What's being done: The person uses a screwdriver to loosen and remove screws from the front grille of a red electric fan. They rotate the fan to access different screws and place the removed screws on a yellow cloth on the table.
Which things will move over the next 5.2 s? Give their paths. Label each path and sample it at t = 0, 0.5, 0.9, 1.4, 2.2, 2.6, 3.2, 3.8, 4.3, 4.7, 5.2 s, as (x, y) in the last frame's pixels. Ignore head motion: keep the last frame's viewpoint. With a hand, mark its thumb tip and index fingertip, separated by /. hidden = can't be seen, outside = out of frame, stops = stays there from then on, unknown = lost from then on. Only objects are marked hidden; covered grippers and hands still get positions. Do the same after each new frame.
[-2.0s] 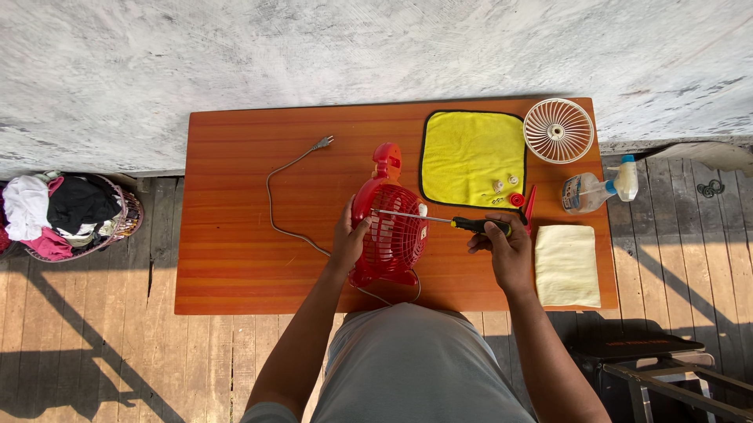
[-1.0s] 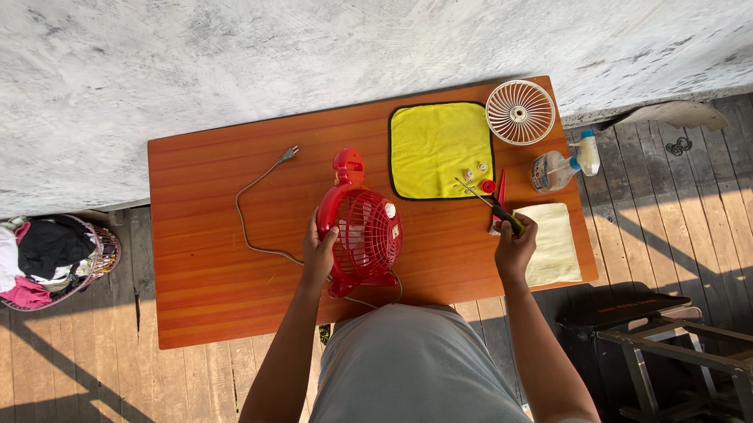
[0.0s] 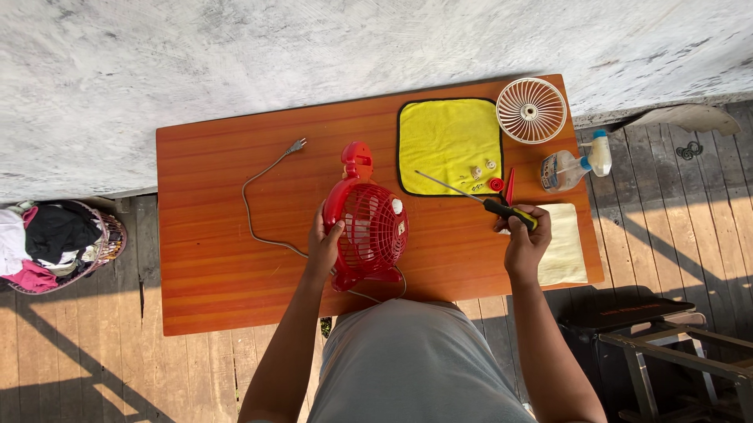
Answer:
red electric fan: (367, 227) (364, 223) (365, 218) (358, 215) (375, 205) (374, 205) (373, 208) (373, 207) (371, 200) stops
black and yellow screwdriver: (489, 204) (427, 230) (422, 247) (421, 251) (437, 256) (435, 253) (435, 258) (435, 257) (432, 246) stops
left hand: (341, 221)/(331, 199) (334, 222)/(327, 205) (332, 214)/(326, 202) (321, 211)/(329, 207) (352, 207)/(340, 192) (350, 210)/(337, 195) (348, 218)/(339, 214) (371, 254)/(352, 223) (366, 244)/(352, 217) stops
right hand: (513, 218)/(519, 210) (453, 232)/(456, 222) (448, 243)/(448, 232) (443, 249)/(444, 239) (452, 247)/(457, 243) (454, 247)/(453, 240) (452, 250)/(452, 252) (458, 250)/(458, 247) (453, 247)/(455, 231) stops

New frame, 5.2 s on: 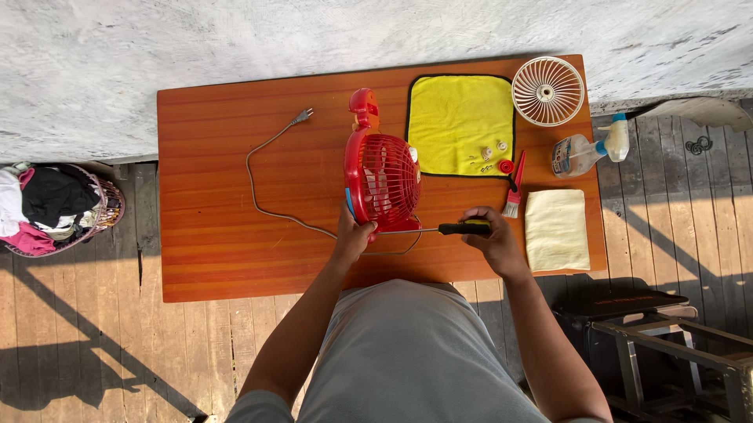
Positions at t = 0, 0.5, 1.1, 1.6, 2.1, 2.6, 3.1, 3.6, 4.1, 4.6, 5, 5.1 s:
right hand: (462, 232)/(468, 214) (456, 227)/(461, 215) (455, 227)/(458, 214) (458, 223)/(462, 209) (461, 221)/(463, 209) (469, 214)/(467, 215) (469, 217)/(467, 215) (463, 224)/(464, 214) (464, 222)/(464, 221) (465, 222)/(463, 224) (468, 218)/(463, 226) (463, 223)/(464, 219)

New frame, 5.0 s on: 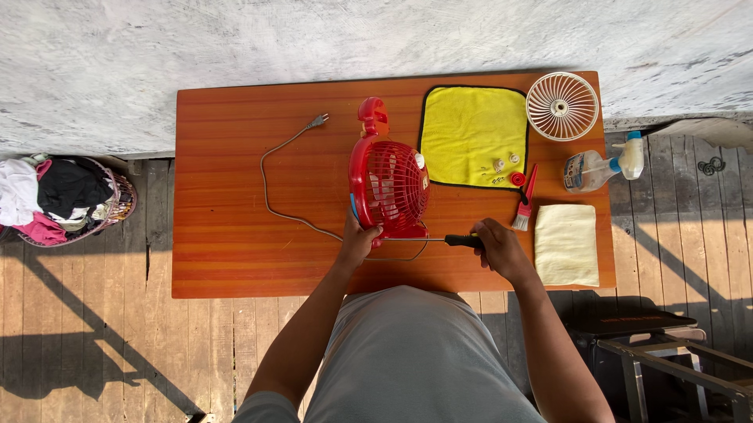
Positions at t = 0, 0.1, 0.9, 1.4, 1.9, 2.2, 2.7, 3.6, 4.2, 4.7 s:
left hand: (380, 227)/(367, 199) (380, 227)/(366, 198) (380, 226)/(369, 200) (379, 227)/(366, 198) (376, 227)/(361, 195) (378, 226)/(365, 196) (379, 227)/(365, 196) (385, 247)/(366, 203) stops
right hand: (478, 227)/(473, 234) (474, 231)/(475, 227) (469, 235)/(472, 235) (475, 222)/(474, 230) (457, 238)/(465, 219) (462, 230)/(474, 221) (469, 228)/(477, 222) (484, 230)/(477, 225) (475, 233)/(480, 216) (479, 237)/(482, 216)

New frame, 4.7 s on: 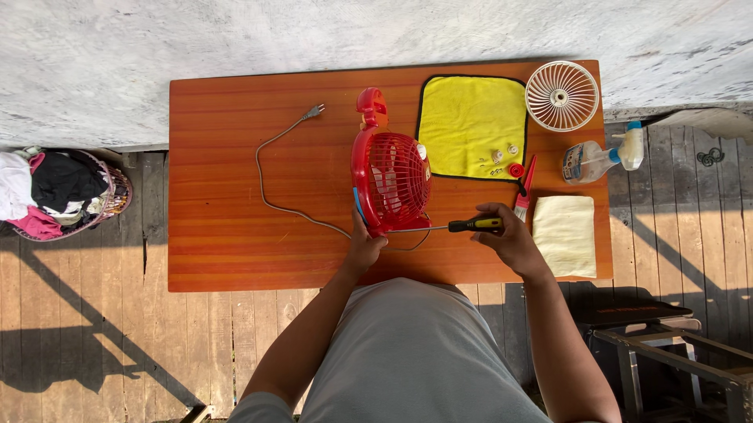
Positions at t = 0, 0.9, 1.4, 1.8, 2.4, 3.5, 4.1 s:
red electric fan: (391, 174) (391, 175) (355, 177) (350, 182) stops
black and yellow screwdriver: (454, 226) (462, 227) (477, 230) (475, 227) (431, 222) (390, 215) (386, 227)
left hand: (383, 239)/(364, 194) (383, 239)/(364, 196) (344, 239)/(335, 207) (338, 241)/(331, 214) (332, 239)/(322, 219) (384, 224)/(393, 204) (387, 231)/(394, 219)
right hand: (476, 230)/(479, 209) (486, 221)/(486, 216) (508, 225)/(505, 218) (505, 226)/(504, 220) (440, 225)/(445, 216) (396, 229)/(393, 216) (384, 237)/(378, 223)

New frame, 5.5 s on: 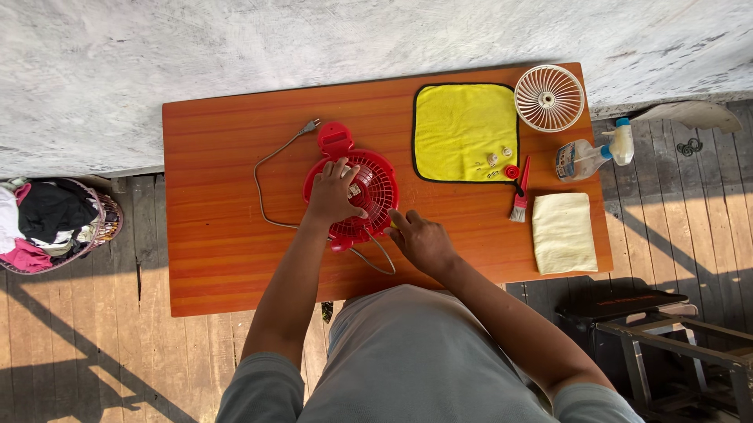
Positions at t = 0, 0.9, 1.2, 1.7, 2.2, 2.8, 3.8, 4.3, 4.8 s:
red electric fan: (352, 193) (344, 236) (344, 243) (348, 249) (347, 222) (353, 228) (355, 227) (364, 232) (368, 234)
black and yellow screwdriver: (393, 224) (376, 200) (382, 200) (393, 199) (420, 210) (427, 214) (427, 208) (444, 210) (445, 217)
left hand: (365, 220)/(356, 167) (355, 226)/(321, 227) (333, 205)/(316, 210) (329, 204)/(326, 218) (322, 203)/(306, 212) (350, 197)/(336, 201) (359, 181)/(351, 181) (367, 189)/(358, 186) (373, 191)/(362, 176)
right hand: (388, 233)/(392, 212) (381, 199)/(376, 188) (385, 206)/(367, 180) (392, 202)/(390, 175) (434, 226)/(434, 217) (447, 215)/(438, 224) (441, 214)/(444, 209) (459, 219)/(464, 209) (468, 217)/(468, 213)

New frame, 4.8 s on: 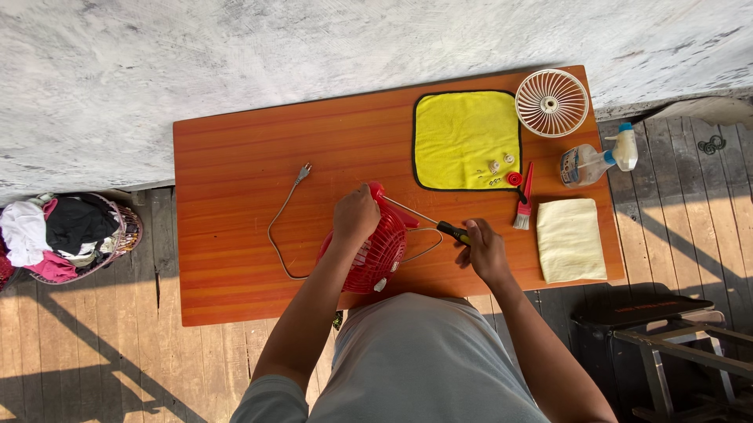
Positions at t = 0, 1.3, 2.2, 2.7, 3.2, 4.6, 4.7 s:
black and yellow screwdriver: (444, 227) (439, 230) (451, 230) (449, 228) (450, 230) (458, 233) (459, 233)
left hand: (371, 202)/(361, 188) (380, 197)/(365, 197) (383, 201)/(374, 203) (381, 198)/(372, 202) (382, 198)/(375, 200) stops

